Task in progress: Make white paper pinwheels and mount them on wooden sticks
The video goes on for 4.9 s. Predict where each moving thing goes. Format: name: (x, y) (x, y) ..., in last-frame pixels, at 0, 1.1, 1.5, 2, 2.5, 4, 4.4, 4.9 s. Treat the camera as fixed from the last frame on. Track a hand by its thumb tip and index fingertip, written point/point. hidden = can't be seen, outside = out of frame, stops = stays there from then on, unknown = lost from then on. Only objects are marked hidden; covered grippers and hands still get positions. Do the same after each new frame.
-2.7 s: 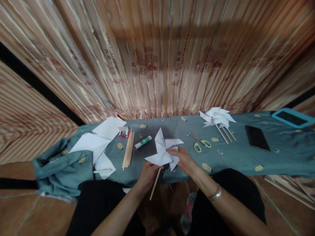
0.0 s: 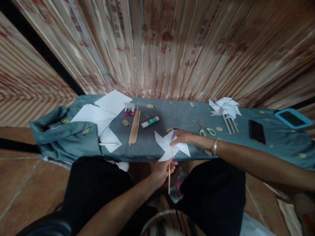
white paper pinwheel on a wooden stick: (171, 147) (171, 145) (171, 145) (171, 145) (171, 145) (167, 123) (174, 117) (175, 113)
left hand: (175, 157)/(175, 158) (174, 157)/(178, 161) (175, 156)/(180, 160) (171, 156)/(175, 161) (173, 155)/(178, 161) (168, 138)/(170, 138) (171, 139)/(170, 138) (173, 142)/(170, 139)

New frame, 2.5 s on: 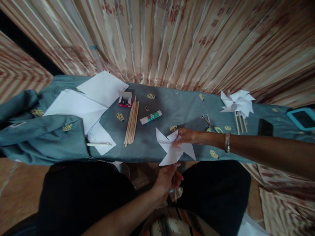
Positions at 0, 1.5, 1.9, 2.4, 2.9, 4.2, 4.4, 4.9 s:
white paper pinwheel on a wooden stick: (174, 146) (174, 125) (185, 119) (188, 113) (193, 113) (188, 113) (192, 113) (193, 113)
left hand: (178, 163)/(181, 165) (175, 144)/(176, 142) (180, 149)/(177, 143) stops
right hand: (172, 146)/(172, 145) (163, 173)/(161, 167) (169, 167)/(167, 164) (177, 159)/(175, 158) (216, 132)/(211, 127) (213, 139)/(207, 140) (235, 125)/(230, 115) (217, 134)/(211, 129)

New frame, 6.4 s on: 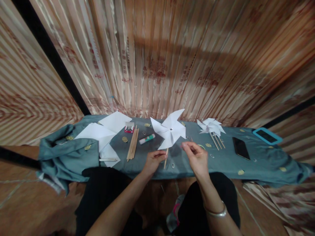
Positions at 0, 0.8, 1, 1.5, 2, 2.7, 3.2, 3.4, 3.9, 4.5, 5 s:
right hand: (182, 144)/(180, 145) (179, 143)/(178, 144) (175, 144)/(174, 146) (169, 146)/(169, 153) (196, 135)/(195, 133) (185, 141)/(185, 142) (178, 145)/(178, 148) (175, 147)/(176, 151) (170, 147)/(171, 154) (179, 147)/(178, 151) (190, 138)/(188, 139)

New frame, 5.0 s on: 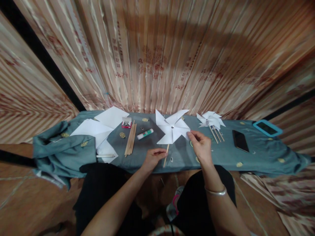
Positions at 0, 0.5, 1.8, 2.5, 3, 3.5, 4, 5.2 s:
right hand: (188, 133)/(187, 133) (180, 137)/(179, 140) (168, 143)/(167, 150) (185, 134)/(183, 133) (180, 137)/(180, 139) (173, 140)/(174, 144) (172, 142)/(174, 148) (168, 151)/(166, 154)

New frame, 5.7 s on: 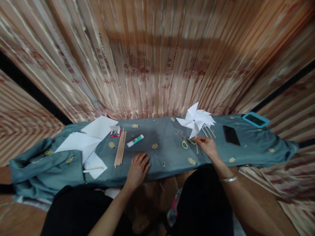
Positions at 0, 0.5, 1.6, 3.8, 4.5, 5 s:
square white paper sheet: (79, 144) (79, 144) (79, 144) (74, 146) (76, 147) (88, 148)
left hand: (148, 164)/(150, 157) (149, 163)/(150, 157) (149, 165)/(150, 158) (157, 170)/(161, 162) (157, 169)/(160, 169) (157, 166)/(159, 167)
right hand: (194, 138)/(194, 141) (198, 130)/(200, 130) (163, 166)/(161, 163) (97, 149)/(96, 150) (93, 150)/(97, 151) (104, 147)/(108, 148)

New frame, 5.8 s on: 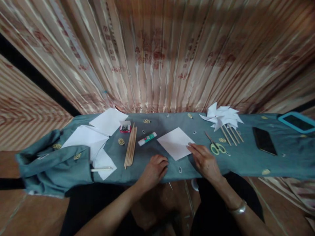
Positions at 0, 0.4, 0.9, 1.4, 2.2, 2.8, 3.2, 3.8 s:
square white paper sheet: (176, 143) (175, 148) (176, 153) (176, 152) (176, 151) stops
left hand: (168, 168)/(170, 166) (165, 164)/(167, 159) (163, 160)/(165, 151) (164, 163)/(169, 160) (164, 162)/(167, 154) (162, 158)/(164, 150) (162, 158)/(165, 150) (163, 160)/(166, 156)
right hand: (194, 154)/(186, 147) (189, 160)/(183, 155) (190, 163)/(185, 158) (189, 165)/(186, 158) (191, 157)/(189, 156) (189, 152)/(187, 154) stops

